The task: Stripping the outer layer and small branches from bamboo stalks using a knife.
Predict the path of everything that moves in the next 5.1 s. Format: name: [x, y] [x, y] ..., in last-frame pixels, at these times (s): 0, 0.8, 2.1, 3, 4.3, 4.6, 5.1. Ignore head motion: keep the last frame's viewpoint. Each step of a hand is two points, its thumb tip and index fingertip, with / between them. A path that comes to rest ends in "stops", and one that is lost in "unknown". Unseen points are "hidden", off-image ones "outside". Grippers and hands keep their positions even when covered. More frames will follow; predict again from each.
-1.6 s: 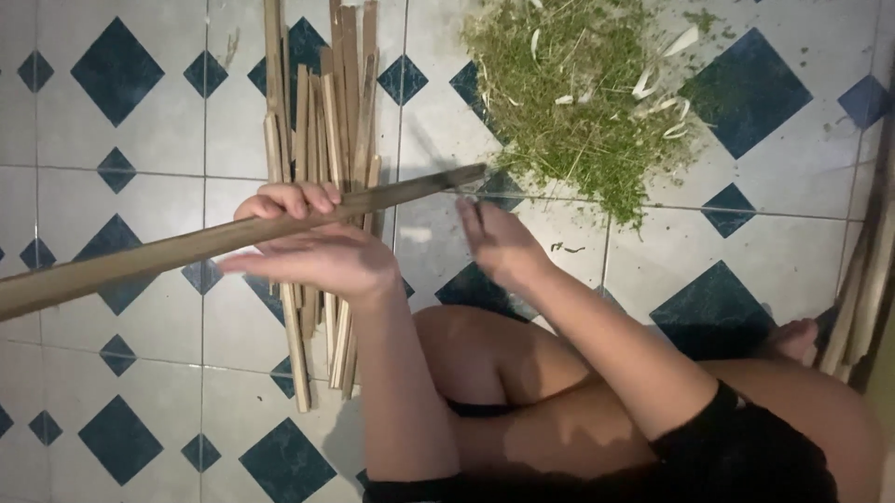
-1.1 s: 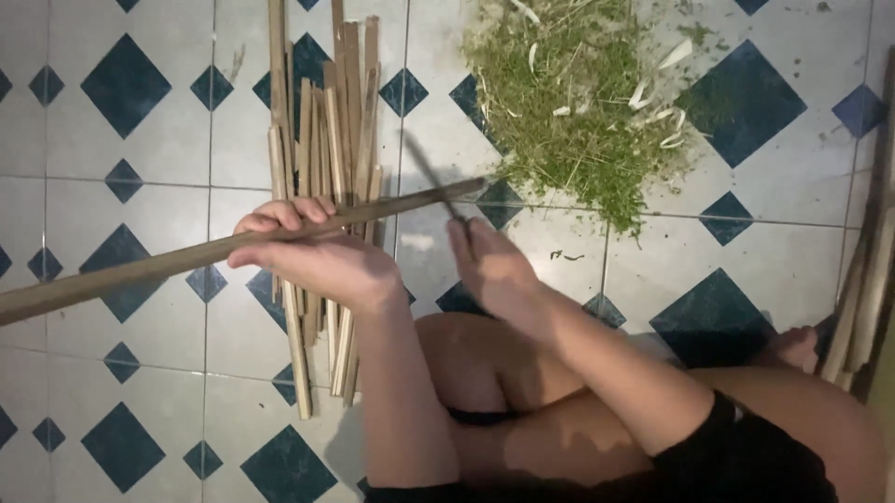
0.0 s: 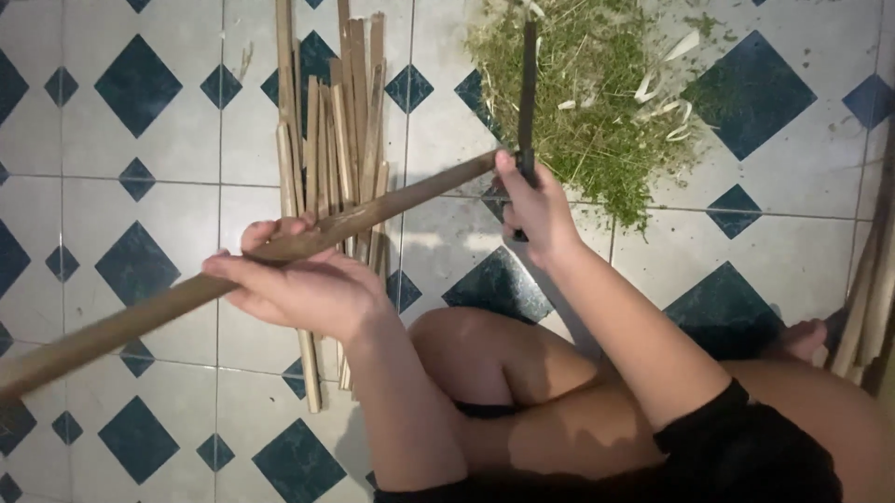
long split bamboo strip: [301, 243] [432, 177] [437, 140] [421, 146] [353, 204] [354, 208] [361, 204]
dark-bladed knife: [526, 126] [611, 128] [537, 76] [462, 138] [557, 81] [507, 108] [564, 63]
left hand: [206, 258]/[220, 244] [371, 155]/[425, 156] [266, 214]/[324, 256] [242, 224]/[308, 262] [232, 292]/[274, 299] [253, 278]/[285, 289] [248, 275]/[281, 285]
right hand: [503, 151]/[495, 173] [574, 110]/[558, 144] [534, 137]/[535, 155] [500, 170]/[513, 174] [546, 132]/[540, 154] [507, 137]/[503, 157] [550, 115]/[548, 147]

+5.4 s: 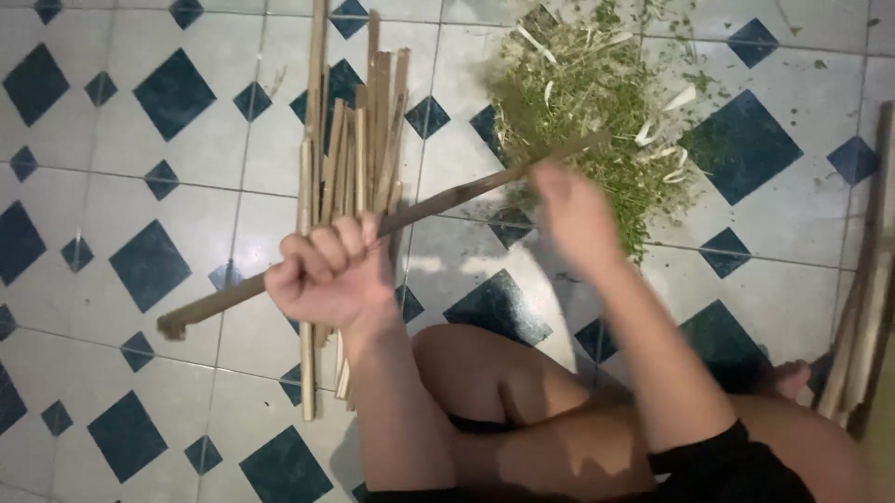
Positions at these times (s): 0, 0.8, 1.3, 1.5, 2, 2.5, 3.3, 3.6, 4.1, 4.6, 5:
long split bamboo strip: [396, 221] [420, 203] [415, 227] [427, 215] [405, 207] [353, 212] [369, 223] [357, 242] [363, 248] [353, 265] [337, 340]
dark-bladed knife: [529, 142] [595, 136] [611, 180] [606, 184] [546, 143] [576, 146] [519, 150] [470, 180] [479, 174] [488, 180] [422, 246]
left hand: [295, 263]/[319, 279] [295, 234]/[322, 266] [315, 239]/[339, 274] [313, 202]/[337, 192] [287, 215]/[321, 245] [274, 223]/[308, 255] [276, 248]/[319, 271] [282, 258]/[328, 281] [296, 262]/[338, 284] [343, 279]/[342, 290] [372, 325]/[365, 338]
right hand: [536, 172]/[534, 186] [560, 144]/[551, 169] [603, 143]/[573, 158] [604, 146]/[583, 173] [537, 173]/[529, 190] [574, 163]/[552, 182] [525, 177]/[528, 196] [500, 204]/[500, 207] [503, 190]/[503, 212] [492, 200]/[496, 229] [446, 256]/[441, 273]

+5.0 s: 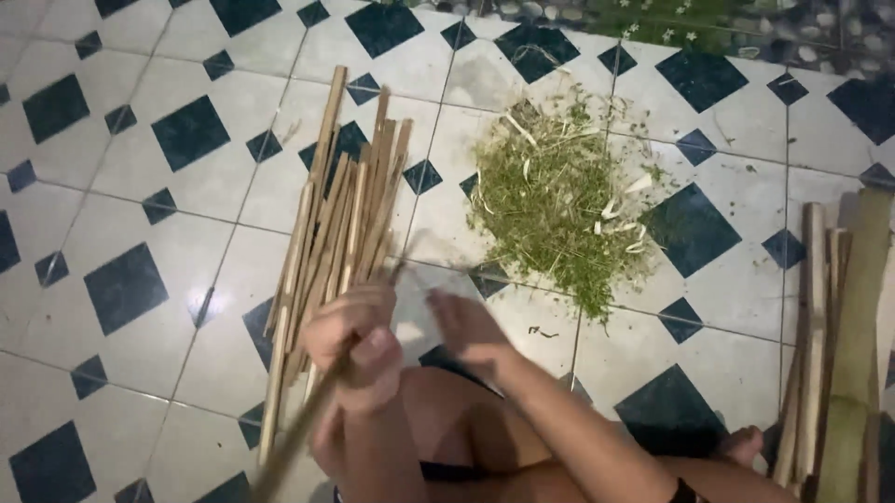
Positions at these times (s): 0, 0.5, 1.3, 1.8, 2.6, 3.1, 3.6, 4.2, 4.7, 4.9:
long split bamboo strip: [350, 349] [339, 319] [350, 319] [353, 330] [358, 311] [348, 315] [345, 304] [340, 308] [340, 296] [324, 288]
dark-bladed knife: [420, 284] [430, 270] [427, 243] [443, 270] [433, 251] [462, 240] [459, 251] [462, 248] [452, 247] [459, 258]
left hand: [385, 337]/[371, 353] [377, 330]/[362, 343] [380, 371]/[338, 352] [388, 371]/[345, 361] [395, 344]/[341, 344] [382, 346]/[340, 344] [371, 334]/[334, 341] [366, 336]/[334, 342] [350, 303]/[331, 320] [307, 258]/[314, 309]
right hand: [442, 294]/[433, 311] [441, 267]/[443, 315] [441, 299]/[439, 276] [452, 272]/[440, 303] [449, 256]/[442, 297] [475, 254]/[464, 268] [466, 264]/[463, 263] [472, 259]/[470, 280] [461, 270]/[460, 285] [451, 260]/[451, 276]

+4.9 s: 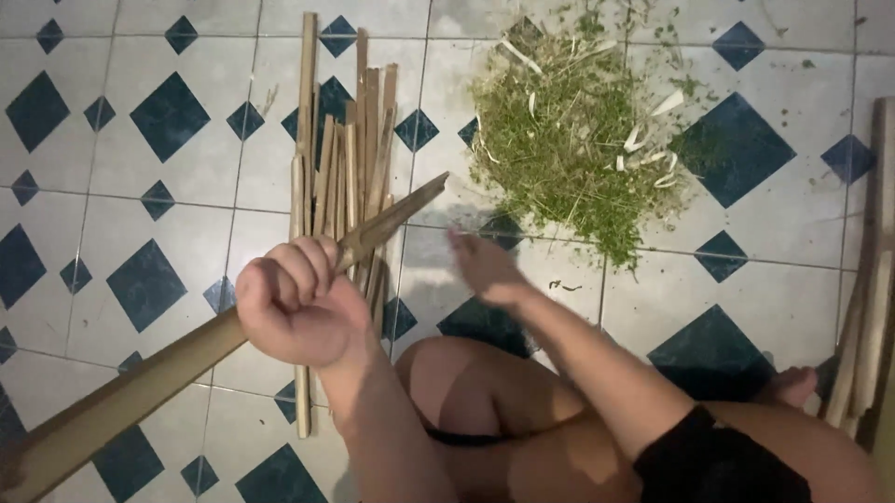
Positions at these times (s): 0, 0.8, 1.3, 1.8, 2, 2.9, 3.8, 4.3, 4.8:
long split bamboo strip: [287, 293] [273, 282] [279, 280] [282, 282] [279, 280] [282, 286] [285, 291] [284, 305] [292, 315]
dark-bladed knife: [452, 231] [410, 239] [430, 215] [416, 239] [435, 241] [435, 215] [410, 231] [434, 231] [412, 236]
left hand: [258, 266]/[282, 316] [215, 340]/[261, 277] [233, 321]/[268, 277] [240, 317]/[274, 265] [227, 315]/[266, 266] [215, 347]/[283, 285] [217, 364]/[289, 301] [222, 390]/[296, 320] [229, 402]/[303, 327]
right hand: [441, 235]/[448, 249] [442, 260]/[439, 284] [445, 240]/[444, 270] [437, 247]/[443, 289] [442, 241]/[447, 284] [447, 232]/[454, 261] [432, 246]/[436, 276] [450, 242]/[455, 275] [437, 249]/[441, 286]

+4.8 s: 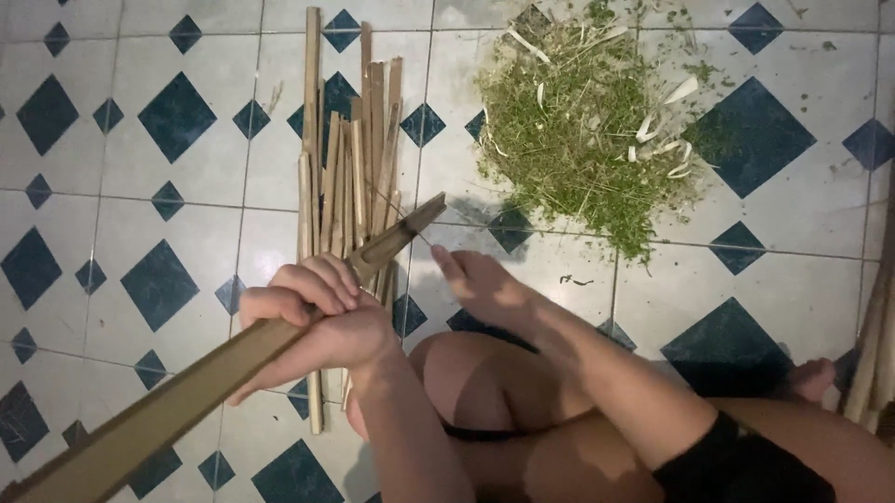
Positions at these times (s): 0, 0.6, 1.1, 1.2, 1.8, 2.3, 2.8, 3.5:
long split bamboo strip: [294, 319] [300, 317] [296, 321] [305, 318] [291, 320] [339, 310] [335, 321] [446, 269]
dark-bladed knife: [417, 232] [428, 227] [455, 224] [428, 223] [434, 238] [449, 225] [571, 202] [560, 290]
left hand: [231, 409]/[305, 331] [216, 335]/[314, 331] [222, 326]/[319, 330] [228, 324]/[326, 329] [211, 341]/[306, 334] [372, 252]/[398, 271] [373, 210]/[418, 214] [476, 223]/[501, 225]
right hand: [442, 245]/[447, 282] [449, 236]/[460, 276] [464, 242]/[466, 272] [447, 240]/[448, 274] [440, 259]/[445, 289] [461, 246]/[478, 265] [568, 241]/[580, 263] [608, 326]/[604, 285]

